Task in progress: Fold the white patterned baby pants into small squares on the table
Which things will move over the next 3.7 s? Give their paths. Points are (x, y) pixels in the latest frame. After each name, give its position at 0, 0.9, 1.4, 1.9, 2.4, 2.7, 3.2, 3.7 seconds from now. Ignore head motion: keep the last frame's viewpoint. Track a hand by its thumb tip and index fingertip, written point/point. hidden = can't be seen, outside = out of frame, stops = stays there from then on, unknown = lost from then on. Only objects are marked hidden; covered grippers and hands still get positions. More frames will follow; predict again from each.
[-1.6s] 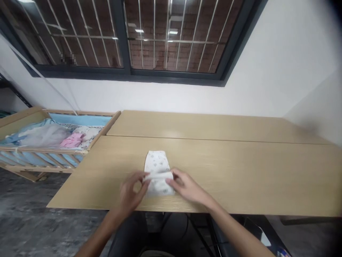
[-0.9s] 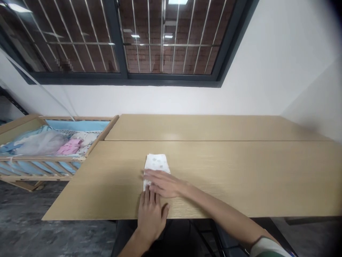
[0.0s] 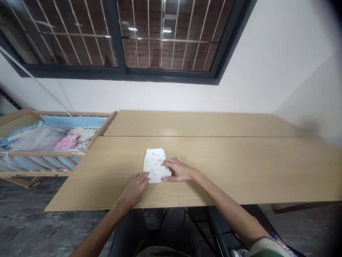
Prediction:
white patterned baby pants: (156, 166) (155, 156) (154, 156) (155, 156) (152, 153) (154, 159) stops
left hand: (147, 182)/(150, 180) (146, 157)/(142, 152) (158, 162)/(152, 151) (155, 165)/(151, 154) (147, 158)/(146, 154) (152, 167)/(146, 158) (164, 177)/(157, 165) (151, 166)/(146, 164)
right hand: (165, 180)/(160, 165) (163, 152)/(166, 147) (157, 160)/(156, 149) (161, 164)/(159, 149) (161, 146)/(159, 143) (157, 148)/(156, 143) (154, 158)/(147, 152) (156, 154)/(157, 143)

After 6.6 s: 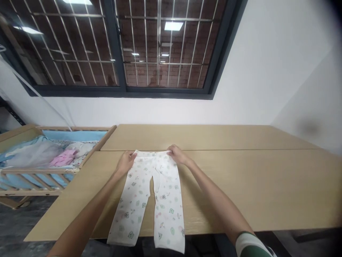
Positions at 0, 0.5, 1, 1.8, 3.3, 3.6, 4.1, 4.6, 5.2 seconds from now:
white patterned baby pants: (151, 177) (153, 175) (153, 178) (140, 188) (145, 184) (145, 181) (151, 196) (152, 178) (151, 173)
left hand: (137, 153)/(136, 156) (144, 152)/(143, 150) (193, 214)/(184, 214) (128, 208)/(124, 227) (154, 232)/(148, 211) (145, 230)/(146, 214) (141, 240)/(149, 234) (145, 161)/(148, 158) (159, 207)/(153, 195)
right hand: (169, 152)/(167, 153) (168, 152)/(167, 151) (168, 153)/(169, 150) (141, 150)/(141, 146) (143, 154)/(140, 148) (147, 187)/(144, 189) (161, 222)/(156, 223) (157, 160)/(156, 158) (140, 195)/(132, 186)

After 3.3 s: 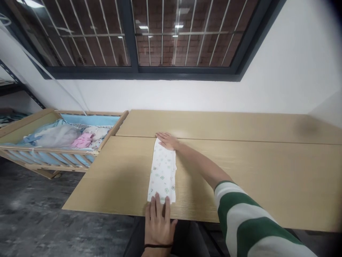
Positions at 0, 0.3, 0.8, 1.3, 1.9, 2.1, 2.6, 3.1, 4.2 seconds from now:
white patterned baby pants: (162, 172) (164, 170) (174, 186) (170, 167) (170, 162) (169, 169) (168, 167) (171, 163) (169, 161)
left hand: (174, 217)/(168, 198) (167, 215)/(167, 201) (167, 227)/(175, 223) (163, 149)/(166, 147) (179, 196)/(172, 184) (179, 197)/(172, 178) (161, 183)/(163, 180) (163, 168)/(161, 164) (170, 168)/(163, 155)
right hand: (159, 143)/(155, 135) (167, 176)/(163, 177) (187, 213)/(181, 213) (174, 149)/(173, 147) (159, 183)/(151, 174) (161, 161)/(157, 153) (172, 165)/(169, 157) (180, 164)/(178, 165) (174, 161)/(172, 151)

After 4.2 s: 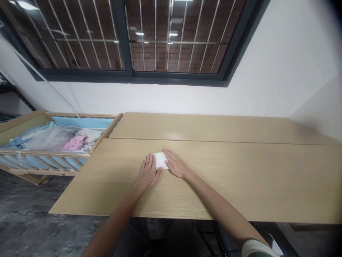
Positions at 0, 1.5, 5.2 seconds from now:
white patterned baby pants: (160, 161) (160, 157) (160, 169)
left hand: (160, 167)/(154, 155) (168, 179)/(162, 171) (152, 141)/(149, 142)
right hand: (165, 161)/(163, 151) (155, 170)/(148, 164) (173, 144)/(174, 143)

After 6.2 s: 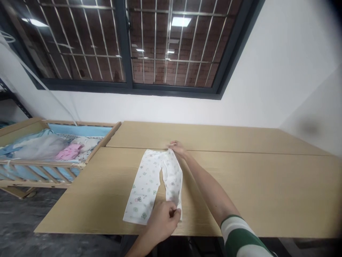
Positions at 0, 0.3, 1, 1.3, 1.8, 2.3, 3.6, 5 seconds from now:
white patterned baby pants: (155, 178) (147, 182) (144, 176) (146, 178) (145, 186) (156, 187) (157, 176) (157, 171)
left hand: (179, 208)/(175, 220) (145, 208)/(142, 224) (140, 229)/(139, 210) (141, 235)/(141, 215) (145, 233)/(142, 215) (154, 228)/(156, 217) (160, 187)/(156, 175) (147, 180)/(149, 180)
right hand: (168, 146)/(170, 144) (152, 145)/(155, 142) (120, 200)/(114, 185) (132, 205)/(125, 192) (147, 154)/(145, 147) (154, 169)/(151, 162) (156, 169)/(153, 159) (167, 180)/(165, 178)

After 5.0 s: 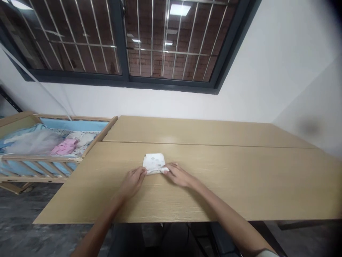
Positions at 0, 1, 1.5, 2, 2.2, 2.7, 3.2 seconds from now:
white patterned baby pants: (154, 164) (154, 156) (155, 160) (153, 157) (153, 164) (151, 166) (152, 166)
left hand: (145, 173)/(147, 172) (158, 164)/(152, 152) (153, 169)/(150, 157) (146, 160)/(146, 156) (147, 167)/(142, 160) (162, 182)/(155, 171) (164, 186)/(157, 173)
right hand: (164, 172)/(162, 171) (152, 165)/(149, 155) (159, 167)/(158, 155) unknown

